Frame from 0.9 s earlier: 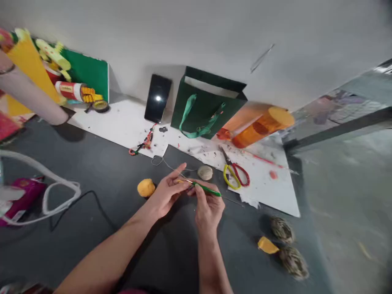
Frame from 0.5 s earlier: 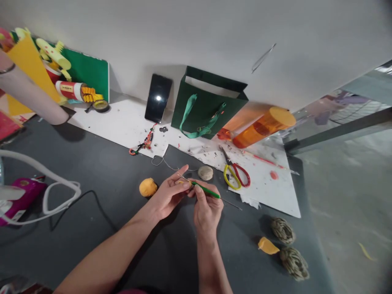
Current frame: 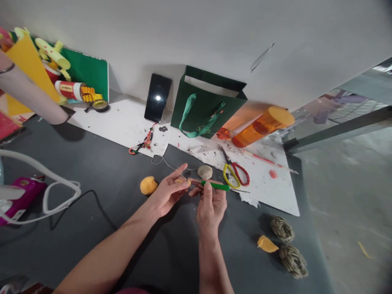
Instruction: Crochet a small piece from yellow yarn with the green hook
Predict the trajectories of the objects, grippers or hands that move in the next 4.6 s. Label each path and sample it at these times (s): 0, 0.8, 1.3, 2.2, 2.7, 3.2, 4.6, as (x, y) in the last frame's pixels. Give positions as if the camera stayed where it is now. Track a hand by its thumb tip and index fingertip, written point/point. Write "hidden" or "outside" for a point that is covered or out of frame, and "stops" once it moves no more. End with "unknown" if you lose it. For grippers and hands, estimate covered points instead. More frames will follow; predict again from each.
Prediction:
left hand: (190, 182)/(187, 165) (189, 184)/(192, 168) (187, 187)/(194, 170) (191, 182)/(190, 169) (190, 179)/(190, 169) (191, 182)/(190, 169) (191, 184)/(194, 170)

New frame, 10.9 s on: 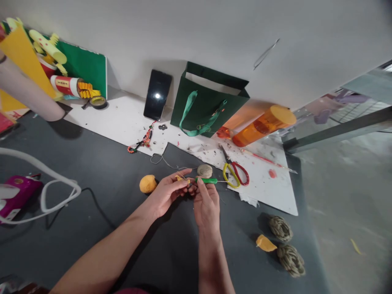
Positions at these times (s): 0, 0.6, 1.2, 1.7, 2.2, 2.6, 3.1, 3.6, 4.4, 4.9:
green crochet hook: (206, 180) (208, 182) (209, 183) (209, 182) (208, 183) (204, 189) (214, 185) (215, 184) (214, 183) (211, 185)
left hand: (192, 181)/(192, 171) (193, 184)/(189, 163) (193, 184)/(186, 160) (193, 184)/(188, 161) (192, 182)/(188, 161) (191, 182)/(189, 164) (190, 182)/(188, 164) (188, 182)/(192, 168) stops
right hand: (198, 178)/(198, 179) (199, 179)/(197, 178) (199, 181)/(199, 180) (200, 180)/(199, 179) (197, 180)/(195, 181) (192, 182)/(193, 181) (206, 180)/(204, 182) (209, 180)/(204, 182) (207, 179)/(203, 181) (199, 181)/(200, 182)

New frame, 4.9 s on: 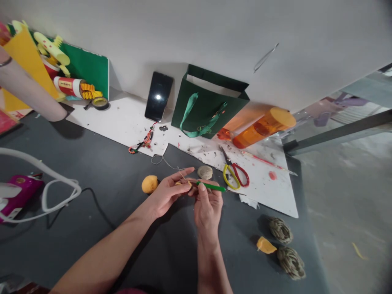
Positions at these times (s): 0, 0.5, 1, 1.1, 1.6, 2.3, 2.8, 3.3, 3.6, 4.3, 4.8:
green crochet hook: (211, 186) (211, 186) (203, 193) (205, 191) (215, 187) (214, 184) (211, 184) (211, 183) (211, 183) (213, 181) (216, 181)
left hand: (193, 186)/(194, 170) (193, 183)/(192, 168) (191, 182)/(189, 166) (191, 183)/(190, 167) (192, 185)/(191, 167) (191, 189)/(197, 174) (195, 188)/(195, 169) (195, 186)/(193, 168) (193, 182)/(192, 166) (199, 193)/(191, 161) (199, 189)/(190, 159)
right hand: (199, 182)/(200, 183) (200, 182)/(200, 183) (192, 184)/(191, 182) (194, 184)/(193, 183) (207, 183)/(204, 184) (208, 181)/(203, 184) (204, 182)/(201, 181) (205, 181)/(202, 181) (205, 181)/(201, 181) (206, 178)/(201, 178) (209, 178)/(204, 177)

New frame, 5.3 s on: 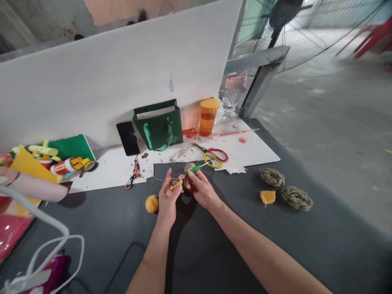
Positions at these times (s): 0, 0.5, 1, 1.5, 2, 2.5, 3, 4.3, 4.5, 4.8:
left hand: (183, 184)/(172, 168) (180, 180)/(170, 168) (180, 180)/(171, 169) (177, 180)/(167, 167) (176, 182)/(168, 169) (175, 181)/(168, 169) (176, 181)/(169, 169) (180, 183)/(171, 170) stops
right hand: (188, 172)/(187, 172) (189, 174)/(186, 175) (188, 174)/(185, 175) (187, 174)/(184, 176) (178, 184)/(181, 186) (178, 185)/(179, 188) (179, 183)/(181, 189) (186, 177)/(187, 179) (187, 176)/(189, 178) (189, 175)/(190, 177)

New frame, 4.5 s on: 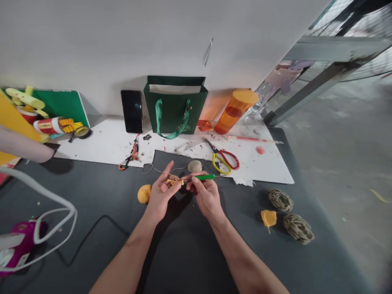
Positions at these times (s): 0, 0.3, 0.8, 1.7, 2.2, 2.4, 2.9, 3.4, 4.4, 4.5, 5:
green crochet hook: (204, 177) (205, 176) (207, 174) (207, 175) (204, 187) (204, 180) (208, 174) (209, 175) (209, 177) (209, 178) (210, 181)

